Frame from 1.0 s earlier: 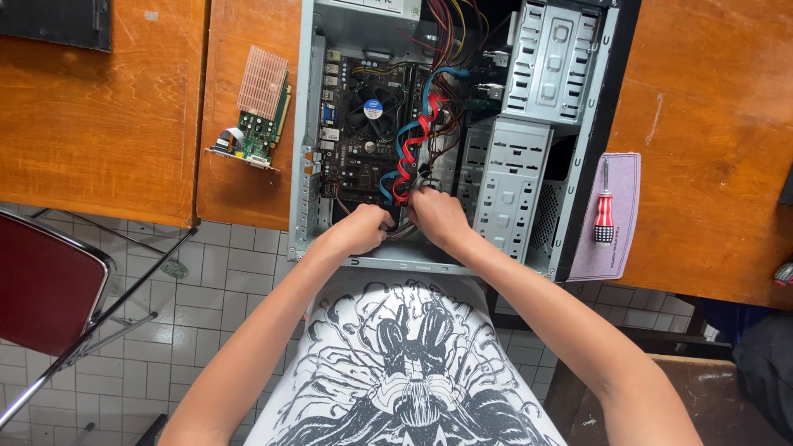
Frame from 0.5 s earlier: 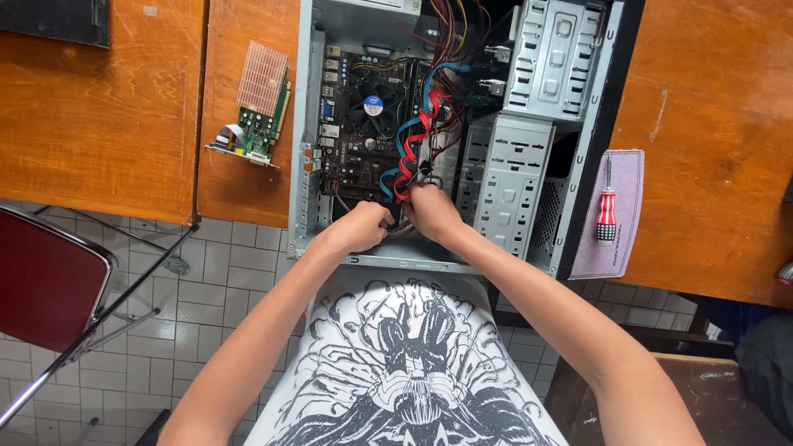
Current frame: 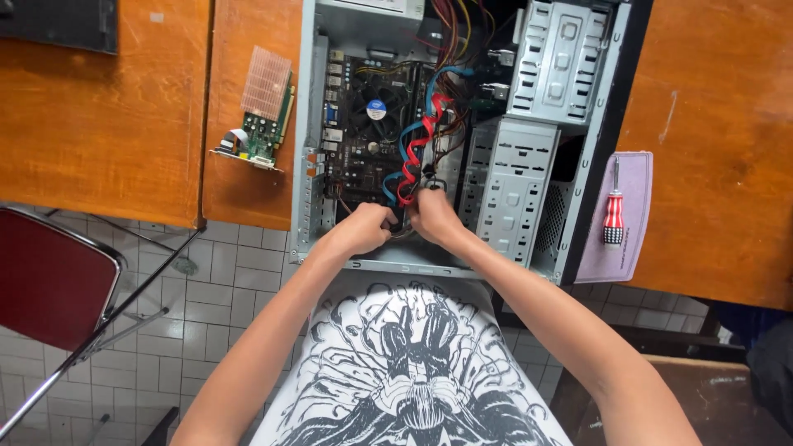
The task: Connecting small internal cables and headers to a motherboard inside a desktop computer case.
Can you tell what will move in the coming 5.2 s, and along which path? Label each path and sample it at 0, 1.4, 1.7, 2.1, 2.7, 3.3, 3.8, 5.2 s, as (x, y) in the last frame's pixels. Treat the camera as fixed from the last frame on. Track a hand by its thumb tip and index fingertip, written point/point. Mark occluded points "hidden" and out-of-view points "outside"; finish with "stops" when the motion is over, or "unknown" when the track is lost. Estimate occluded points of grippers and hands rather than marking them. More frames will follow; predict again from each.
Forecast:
left hand: (389, 234)/(394, 223) (394, 219)/(398, 219) (399, 216)/(405, 217) (393, 232)/(400, 225) (389, 235)/(398, 221) (397, 231)/(402, 223) (396, 225)/(395, 225) (406, 228)/(409, 224)
right hand: (409, 204)/(414, 214) (412, 225)/(414, 211) (415, 214)/(417, 212) (426, 225)/(424, 222) (427, 220)/(423, 220) (434, 201)/(431, 199) (430, 205)/(425, 204) (436, 200)/(436, 198)

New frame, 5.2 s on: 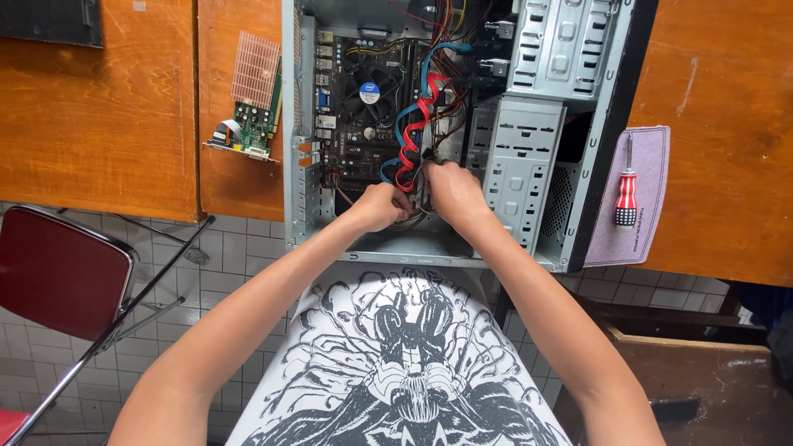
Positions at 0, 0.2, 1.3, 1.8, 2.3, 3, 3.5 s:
left hand: (406, 215)/(409, 210) (408, 212)/(408, 209) (413, 211)/(410, 210) (385, 211)/(408, 210) (392, 214)/(413, 201) (434, 207)/(429, 203) (418, 197)/(417, 207)
right hand: (435, 185)/(435, 182) (431, 188)/(433, 186) (423, 187)/(424, 193) (416, 212)/(418, 212) (408, 212)/(416, 213) (439, 188)/(440, 185) (419, 195)/(417, 193)

